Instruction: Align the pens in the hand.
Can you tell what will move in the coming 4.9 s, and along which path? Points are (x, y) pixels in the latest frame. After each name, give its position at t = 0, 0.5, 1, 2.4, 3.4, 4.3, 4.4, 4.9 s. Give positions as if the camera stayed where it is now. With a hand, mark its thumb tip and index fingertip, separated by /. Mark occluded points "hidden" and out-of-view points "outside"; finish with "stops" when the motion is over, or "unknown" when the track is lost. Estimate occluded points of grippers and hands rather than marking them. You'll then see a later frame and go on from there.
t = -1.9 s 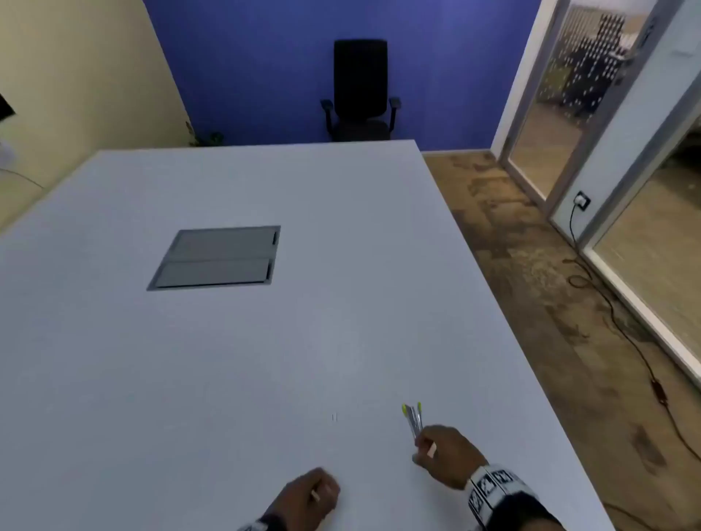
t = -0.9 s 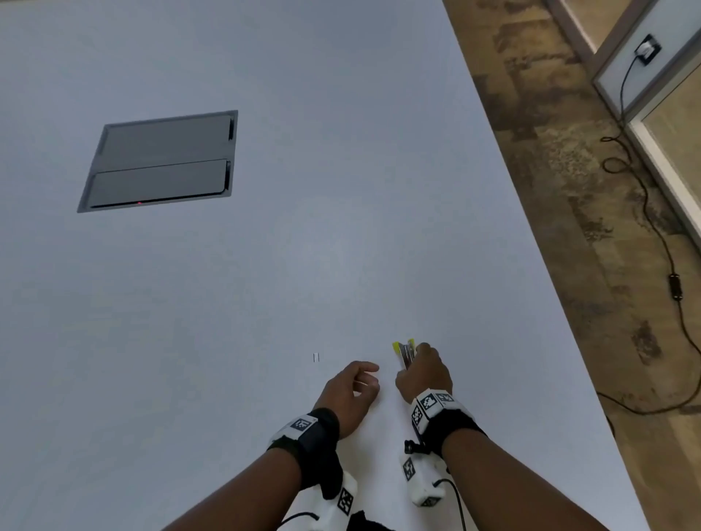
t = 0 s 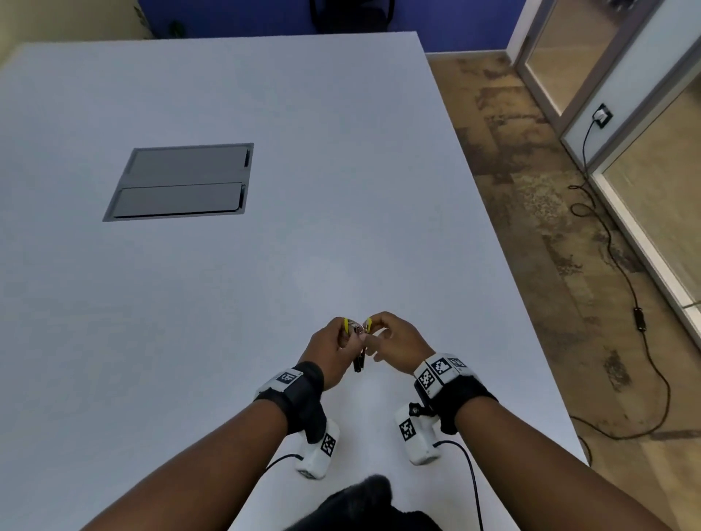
bunch of silver pens with yellow caps: (358, 339) (359, 333) (349, 336) (383, 311) (374, 315) (366, 326) (362, 329) (348, 343)
left hand: (358, 332)/(357, 339) (359, 342)/(354, 340) (337, 320)/(335, 316) (379, 306)/(367, 328) (361, 317)/(355, 321) (356, 336)/(355, 338) (357, 342)/(353, 341) (337, 356)/(332, 356)
right hand: (362, 336)/(365, 330) (365, 345)/(365, 338) (375, 340)/(378, 329) (384, 319)/(378, 297) (371, 324)/(367, 306) (371, 324)/(367, 310) (369, 325)/(365, 313) (356, 337)/(353, 330)

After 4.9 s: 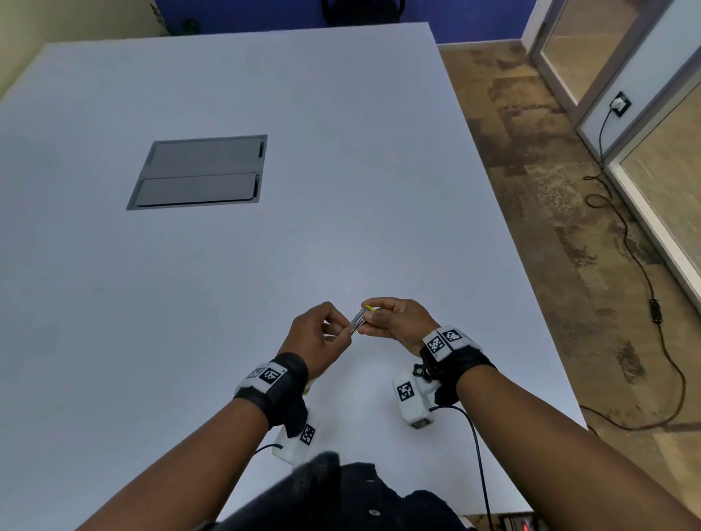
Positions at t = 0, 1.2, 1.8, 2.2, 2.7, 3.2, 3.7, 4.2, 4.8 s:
bunch of silver pens with yellow caps: (358, 319) (307, 327) (345, 319) (356, 319) (359, 318) (359, 318) (368, 306) stops
left hand: (348, 331)/(343, 330) (306, 334)/(298, 335) (342, 328)/(337, 326) (352, 330)/(347, 328) (362, 322)/(356, 320) (364, 319)/(358, 320) (364, 318)/(359, 317) stops
right hand: (366, 313)/(362, 307) (334, 342)/(336, 342) (389, 325)/(381, 319) (370, 306)/(372, 300) (371, 313)/(368, 311) (368, 312)/(368, 308) (367, 311)/(377, 289) (372, 303)/(373, 293) (368, 311)/(373, 293)

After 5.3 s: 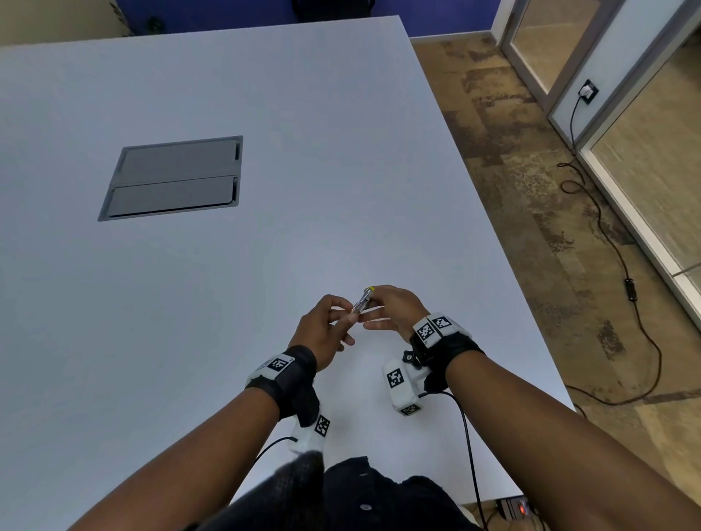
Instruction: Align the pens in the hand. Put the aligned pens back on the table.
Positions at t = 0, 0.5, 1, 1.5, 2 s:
bunch of silver pens with yellow caps: (361, 303) (354, 307) (355, 309) (353, 313) (351, 321)
left hand: (355, 314)/(351, 312) (350, 325)/(342, 320) (356, 339)/(350, 316) (352, 316)/(338, 299) (355, 314)/(356, 312)
right hand: (368, 294)/(361, 295) (366, 291)/(360, 292) (355, 308)/(351, 299) (356, 327)/(348, 320) (351, 335)/(343, 327)

